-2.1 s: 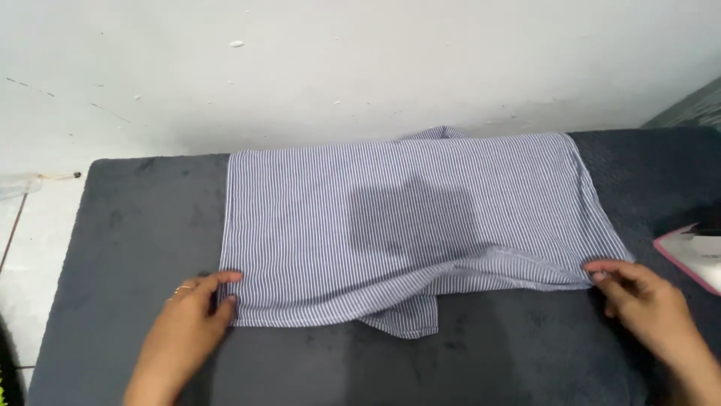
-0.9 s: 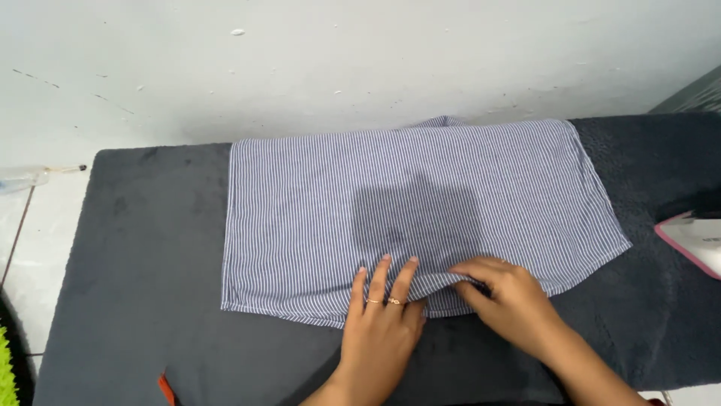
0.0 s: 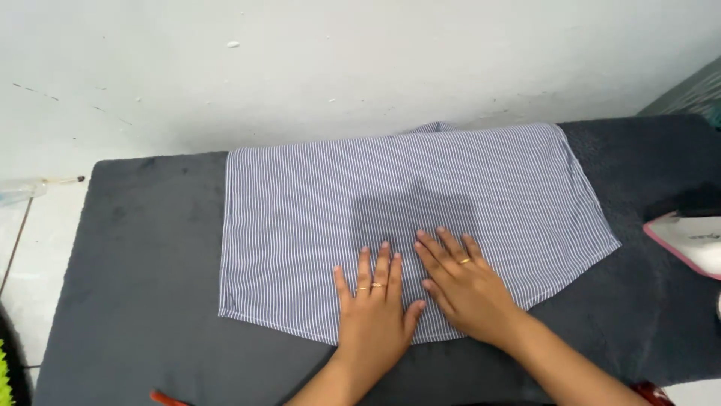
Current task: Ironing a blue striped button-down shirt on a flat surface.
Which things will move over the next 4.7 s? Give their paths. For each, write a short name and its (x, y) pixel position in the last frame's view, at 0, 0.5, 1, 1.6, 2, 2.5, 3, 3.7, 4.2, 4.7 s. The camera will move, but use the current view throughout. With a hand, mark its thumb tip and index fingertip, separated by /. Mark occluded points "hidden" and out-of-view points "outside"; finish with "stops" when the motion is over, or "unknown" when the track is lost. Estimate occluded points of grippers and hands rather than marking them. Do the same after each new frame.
left hand: (421, 301)/(398, 254) (366, 308)/(336, 258) (306, 165)/(291, 141) (232, 173)/(216, 180) (223, 140)/(219, 150) (262, 152)/(247, 135) (298, 134)/(287, 154) (348, 149)/(342, 126) (340, 190)/(325, 159) (301, 218)/(282, 188)
right hand: (429, 280)/(420, 244) (464, 287)/(455, 237) (461, 153)/(462, 128) (550, 133)/(572, 132) (566, 122)/(571, 130) (537, 133)/(546, 117) (459, 132)/(462, 128) (465, 128)/(472, 114) (528, 161)/(552, 128) (587, 236)/(598, 198)

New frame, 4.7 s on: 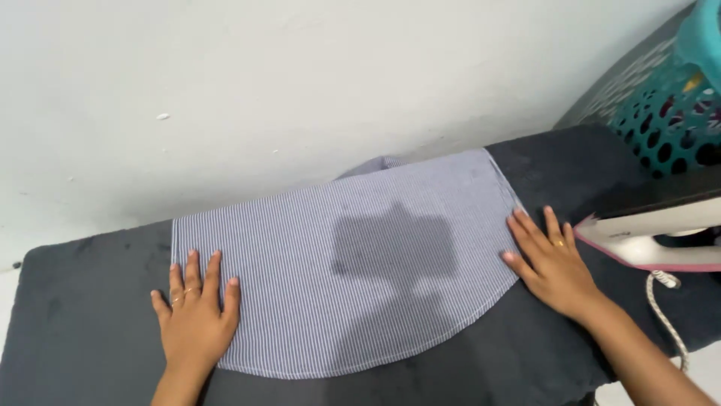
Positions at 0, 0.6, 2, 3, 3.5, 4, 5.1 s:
white and pink iron: (670, 231) (690, 223) (487, 162) (458, 198) (449, 163) (464, 206) (476, 212)
left hand: (234, 284)/(213, 255) (427, 297)/(422, 257) (438, 306)/(430, 256) (402, 266)/(391, 231) stops
right hand: (510, 258)/(513, 221) (685, 259)/(702, 246) (520, 135)/(532, 133) (482, 167)/(500, 168) (474, 133)/(486, 127) (496, 177)/(512, 176) (507, 185)/(524, 185)

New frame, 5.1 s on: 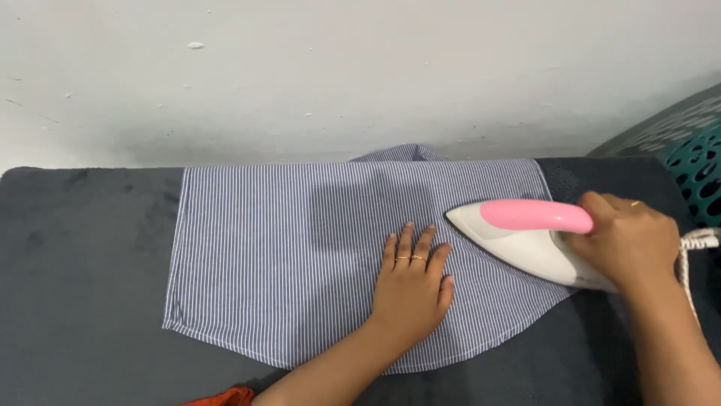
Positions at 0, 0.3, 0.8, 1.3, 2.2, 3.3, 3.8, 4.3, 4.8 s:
white and pink iron: (539, 240) (534, 193) (520, 235) (500, 210) (435, 229) (390, 323) (442, 237) (415, 355) (453, 315)
left hand: (449, 279)/(444, 245) (447, 279)/(443, 245) (441, 280)/(437, 246) (384, 303)/(389, 270) (347, 272)/(359, 269) (265, 223)/(261, 204) (275, 225)/(260, 195) stops
right hand: (572, 217)/(592, 221) (576, 168)/(588, 173) (552, 217)/(565, 211) (536, 189)/(547, 182) (462, 201)/(474, 198) (424, 314)/(430, 300) (467, 208)/(480, 207) (447, 356)/(448, 337) (480, 313)/(497, 299)

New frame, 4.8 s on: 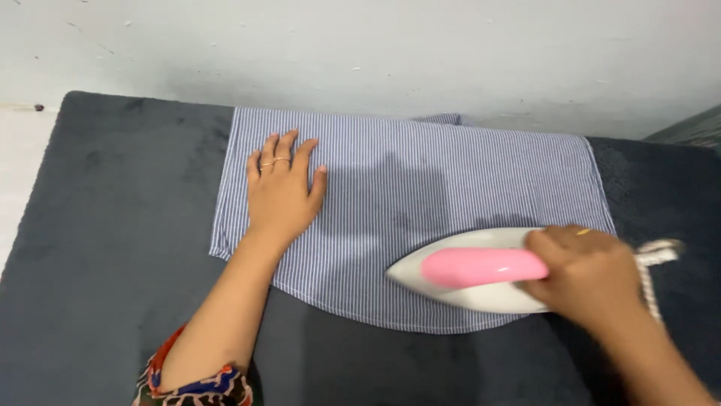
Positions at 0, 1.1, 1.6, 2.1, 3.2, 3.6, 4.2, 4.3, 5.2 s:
white and pink iron: (490, 270) (555, 226) (580, 160) (511, 233) (438, 157) (405, 157) (345, 216) (347, 191) (264, 231)
left hand: (322, 171)/(311, 141) (319, 169)/(309, 139) (318, 169)/(307, 141) (317, 169)/(305, 139) (306, 164)/(299, 137) (303, 167)/(291, 137) (238, 171)/(228, 134) (237, 170)/(228, 134) (145, 143)/(137, 116)
right hand: (517, 269)/(538, 255) (590, 209)/(618, 216) (617, 151)/(629, 140) (547, 218)/(570, 222) (475, 132)/(486, 127) (435, 138)/(448, 120) (383, 191)/(393, 190) (386, 166)/(394, 163) (298, 210)/(298, 194)

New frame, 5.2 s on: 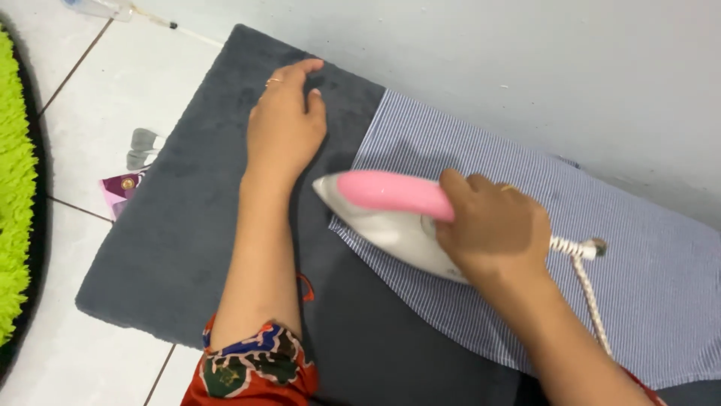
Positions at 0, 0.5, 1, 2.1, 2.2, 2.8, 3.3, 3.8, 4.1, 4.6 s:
white and pink iron: (403, 220) (436, 109) (398, 221) (392, 246) (392, 261) (373, 170) (403, 261) (390, 138) (406, 206) (407, 203)
left hand: (316, 94)/(316, 65) (333, 107)/(333, 81) (328, 104)/(332, 82) (309, 87)/(316, 62) (310, 90)/(317, 64) (307, 95)/(304, 57) (309, 103)/(306, 67) (307, 101)/(304, 66) (311, 103)/(310, 70) (313, 105)/(311, 72)
right hand: (446, 210)/(455, 196) (481, 89)/(485, 73) (426, 212)/(449, 205) (392, 240)/(432, 244) (398, 258)/(431, 237) (367, 137)/(380, 91) (411, 250)/(418, 192) (392, 93)/(403, 51) (415, 183)/(429, 135) (419, 176)/(426, 128)

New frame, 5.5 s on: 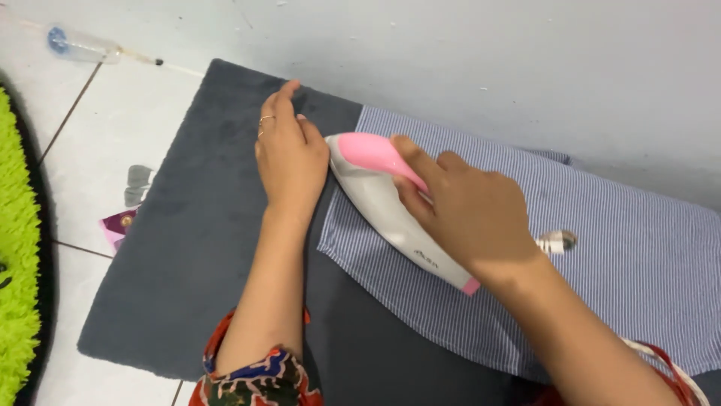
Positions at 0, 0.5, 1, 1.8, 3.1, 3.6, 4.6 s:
white and pink iron: (406, 203) (486, 133) (492, 225) (488, 264) (572, 197) (514, 291) (620, 200)
left hand: (301, 119)/(292, 83) (393, 154)/(384, 122) (373, 152)/(371, 120) (367, 147)/(370, 121) (364, 144)/(368, 118) stops
right hand: (402, 182)/(402, 134) (490, 94)/(500, 58) (500, 208)/(503, 163) (499, 266)/(492, 213) (584, 168)/(603, 148) (535, 302)/(532, 257) (627, 167)/(658, 154)

